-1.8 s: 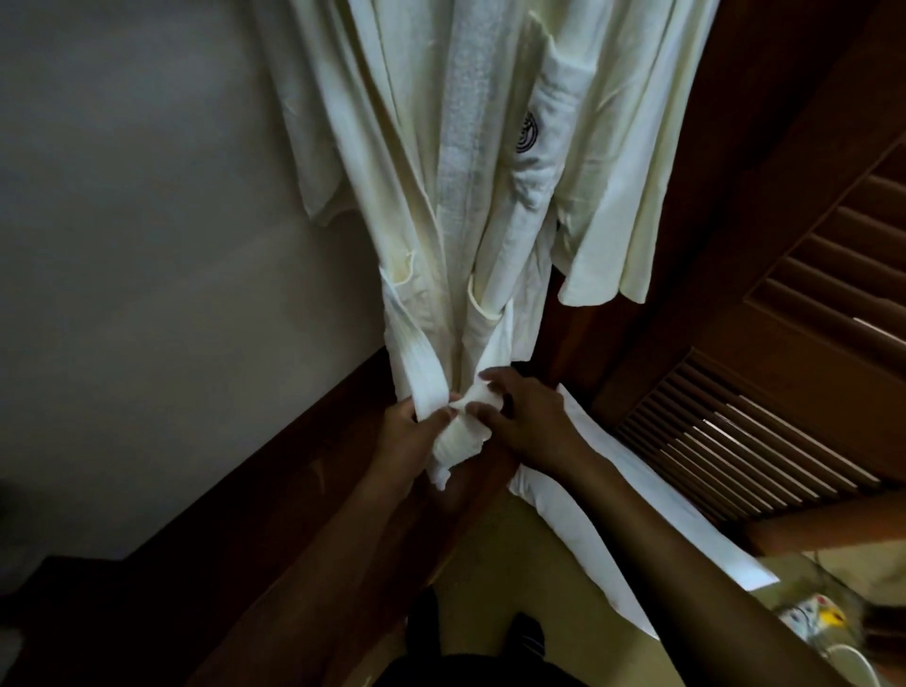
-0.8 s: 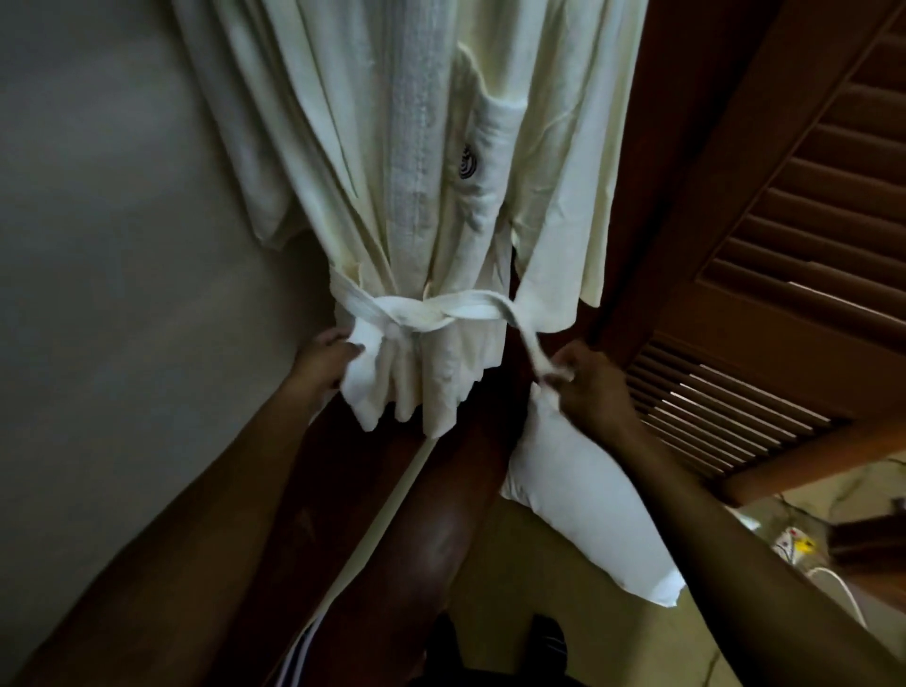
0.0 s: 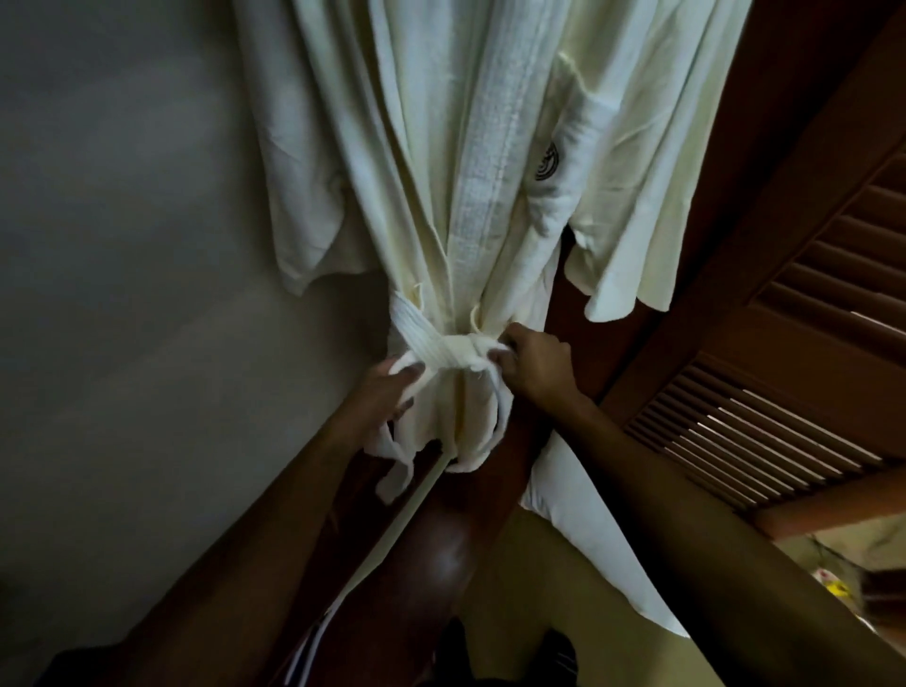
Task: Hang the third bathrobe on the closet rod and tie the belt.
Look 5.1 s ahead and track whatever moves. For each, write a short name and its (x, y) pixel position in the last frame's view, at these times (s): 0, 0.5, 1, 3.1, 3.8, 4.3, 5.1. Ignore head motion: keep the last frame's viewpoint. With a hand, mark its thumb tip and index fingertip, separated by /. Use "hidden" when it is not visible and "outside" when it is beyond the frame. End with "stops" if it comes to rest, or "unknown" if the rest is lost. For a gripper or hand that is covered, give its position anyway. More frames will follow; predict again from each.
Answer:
white bathrobe: (467, 205) (467, 205) (467, 205) (488, 143) (539, 70) (546, 97) (536, 92)
white bathrobe belt: (450, 350) (460, 321) (459, 289) stops
left hand: (418, 369)/(420, 364) (413, 384)/(414, 379) (392, 306)/(403, 295) outside outside outside outside
right hand: (493, 347)/(503, 347) (500, 374)/(492, 358) (518, 303)/(511, 282) outside outside outside outside

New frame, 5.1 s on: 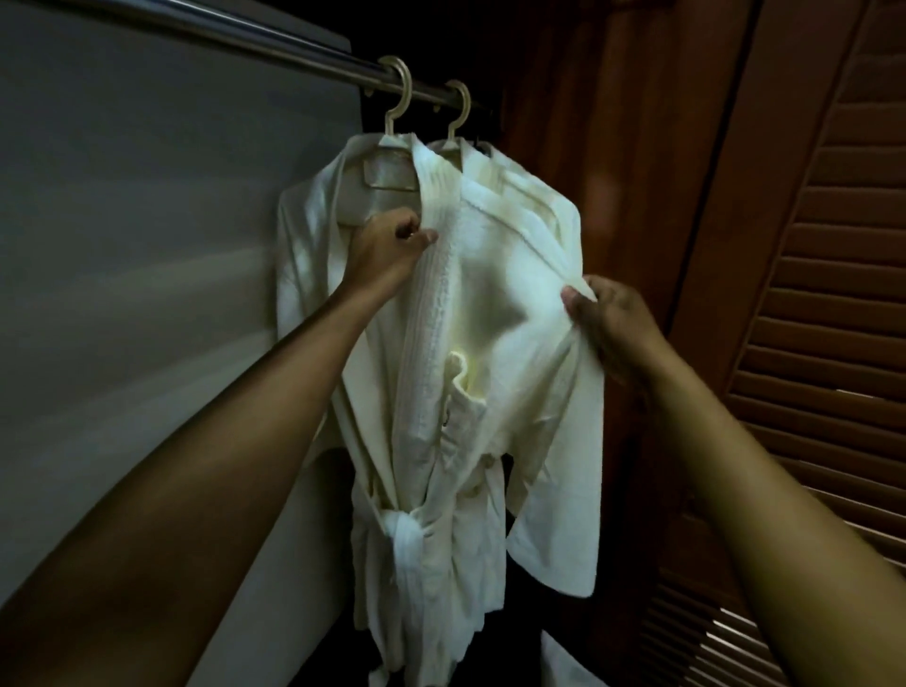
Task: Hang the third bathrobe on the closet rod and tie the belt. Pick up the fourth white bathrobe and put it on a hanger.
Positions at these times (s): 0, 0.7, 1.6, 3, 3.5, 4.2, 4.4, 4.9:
left hand: (431, 229)/(409, 251) (427, 232)/(404, 250) (588, 555)/(592, 523) unknown
right hand: (558, 290)/(552, 301) (582, 343)/(570, 369) outside/(747, 648) unknown

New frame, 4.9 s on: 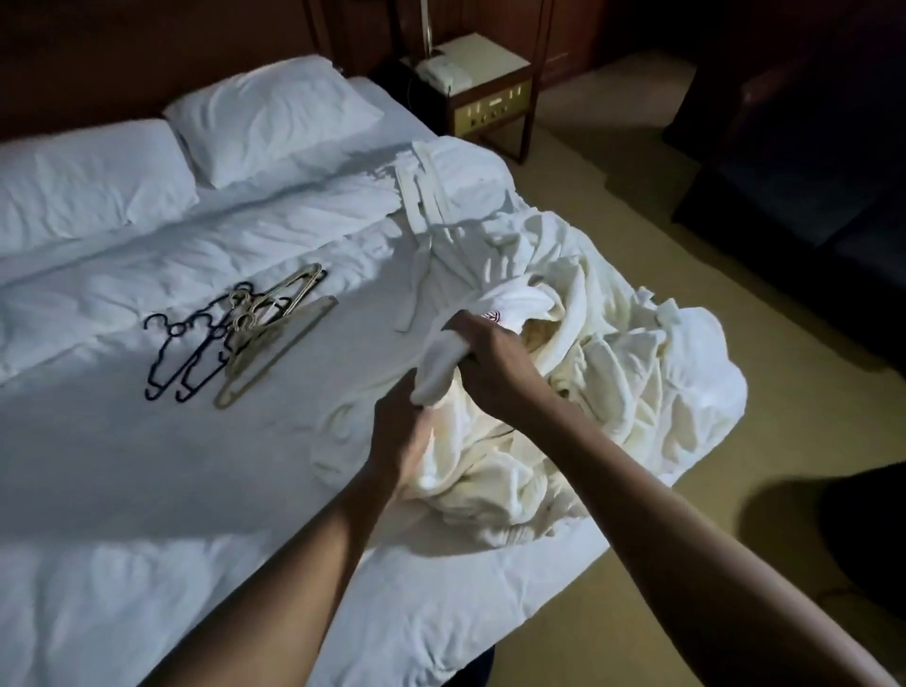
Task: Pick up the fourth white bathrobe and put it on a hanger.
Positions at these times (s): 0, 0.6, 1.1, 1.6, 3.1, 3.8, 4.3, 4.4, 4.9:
white bathrobe: (474, 361) (275, 373) (75, 494) (84, 506) (7, 575) outside outside (31, 494) (184, 519)
left hand: (431, 394)/(431, 388) outside outside outside outside unknown
right hand: (471, 361)/(449, 339) (290, 298)/(270, 298) outside outside outside outside outside outside (126, 445)/(128, 449)

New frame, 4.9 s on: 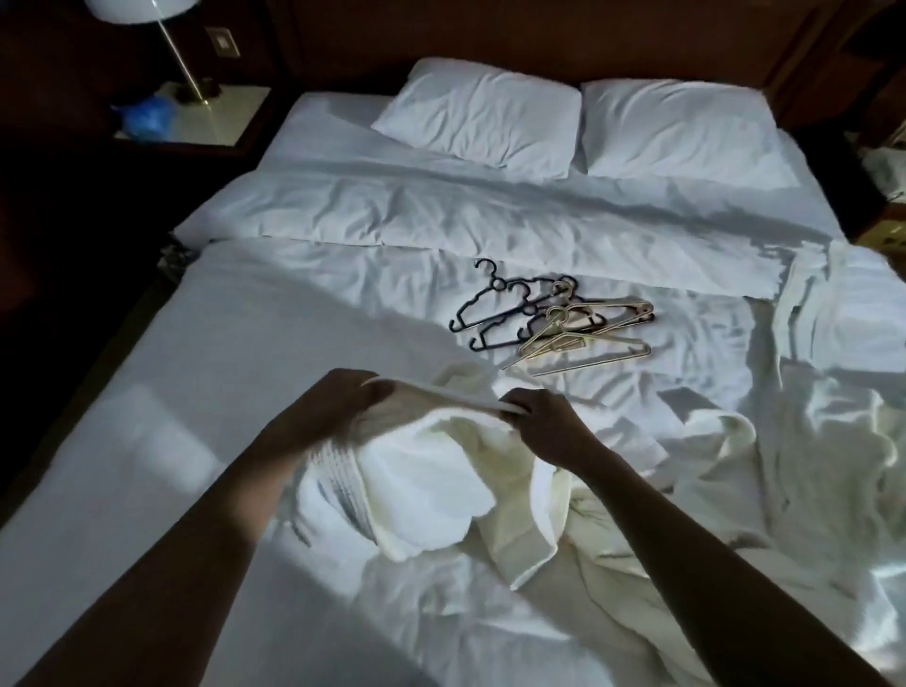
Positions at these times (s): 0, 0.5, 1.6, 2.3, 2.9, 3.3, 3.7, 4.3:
white bathrobe: (453, 475) (453, 461) (481, 456) (483, 494) (489, 497) (444, 530) (483, 555) (493, 558)
beige plastic hanger: (580, 353) (564, 346) (605, 398) (627, 406) (523, 542) (523, 572) (516, 487) (539, 443)
left hand: (397, 386)/(370, 407) (405, 401)/(400, 419) (442, 389)/(418, 416) (422, 415)/(437, 431) (438, 421)/(456, 406) (440, 431)/(462, 423) (475, 417)/(494, 436) (417, 383)/(434, 400)
right hand: (505, 417)/(504, 422) (528, 373)/(523, 378) (605, 404)/(620, 394) (657, 385)/(646, 376) (545, 498)/(529, 499) (535, 511)/(517, 513) (516, 451)/(517, 428) (552, 366)/(550, 379)

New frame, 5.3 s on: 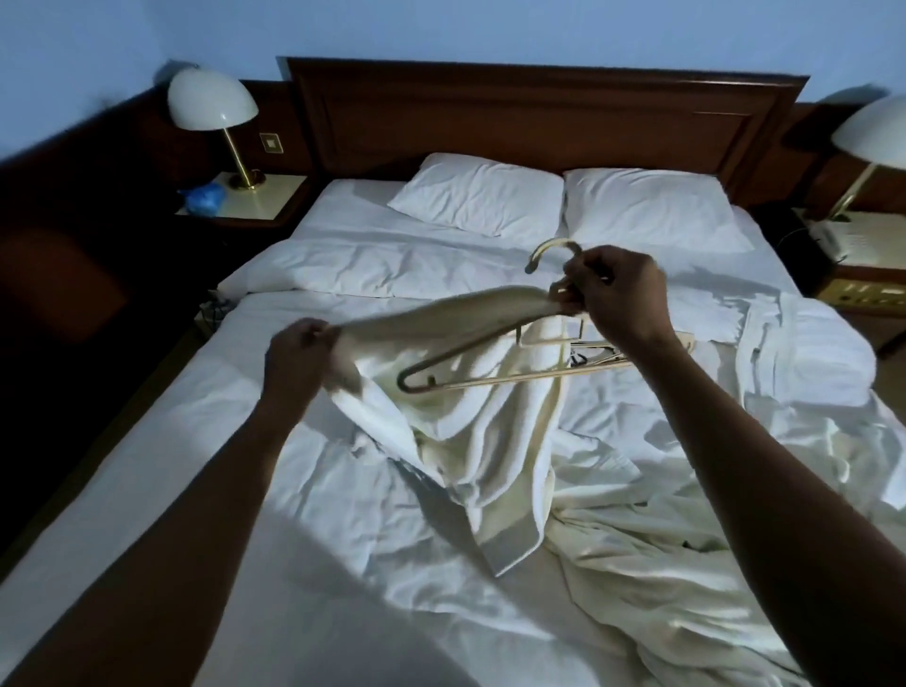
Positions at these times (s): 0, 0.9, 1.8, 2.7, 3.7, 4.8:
white bathrobe: (460, 404) (463, 419) (497, 383) (432, 196) (357, 327) (529, 330)
beige plastic hanger: (545, 340) (500, 312) (436, 267) outside outside outside
left hand: (337, 334)/(338, 343) (445, 306)/(431, 314) (389, 259)/(372, 267) outside (34, 262)/(51, 235) (422, 317)/(409, 238)
right hand: (575, 267)/(570, 275) (538, 261)/(539, 250) (655, 221)/(645, 217) outside outside outside

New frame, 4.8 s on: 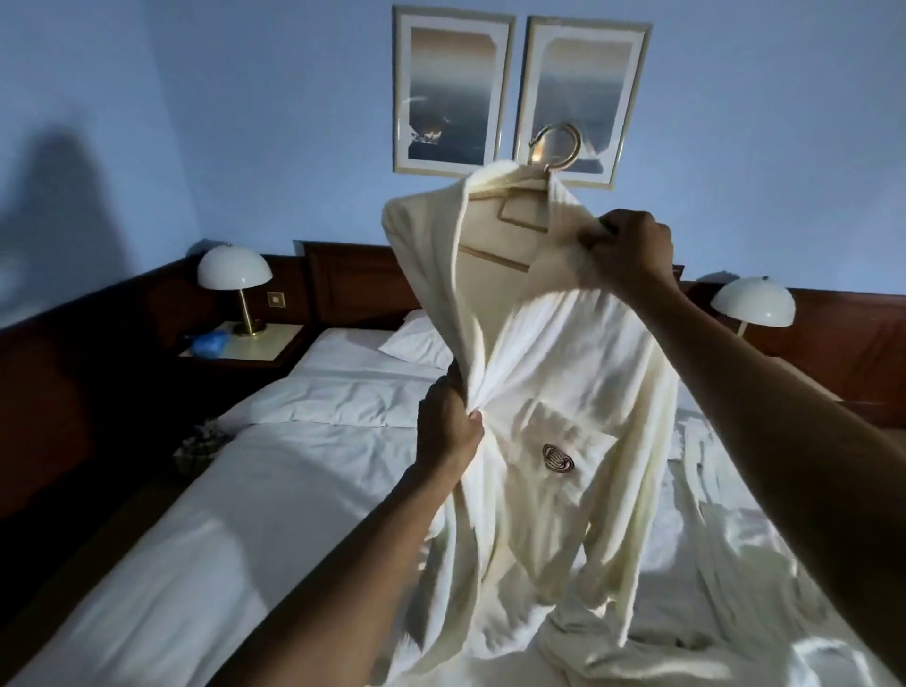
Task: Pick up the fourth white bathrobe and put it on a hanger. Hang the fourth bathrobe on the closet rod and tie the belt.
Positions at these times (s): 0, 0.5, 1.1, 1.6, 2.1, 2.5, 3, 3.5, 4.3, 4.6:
white bathrobe: (538, 418) (395, 475) outside hidden hidden hidden hidden hidden hidden hidden
beige plastic hanger: (524, 215) (390, 306) outside hidden hidden hidden hidden hidden hidden hidden
left hand: (468, 414)/(459, 366) (275, 467)/(282, 402) unknown
right hand: (595, 242)/(592, 246) (445, 324)/(450, 324) outside unknown

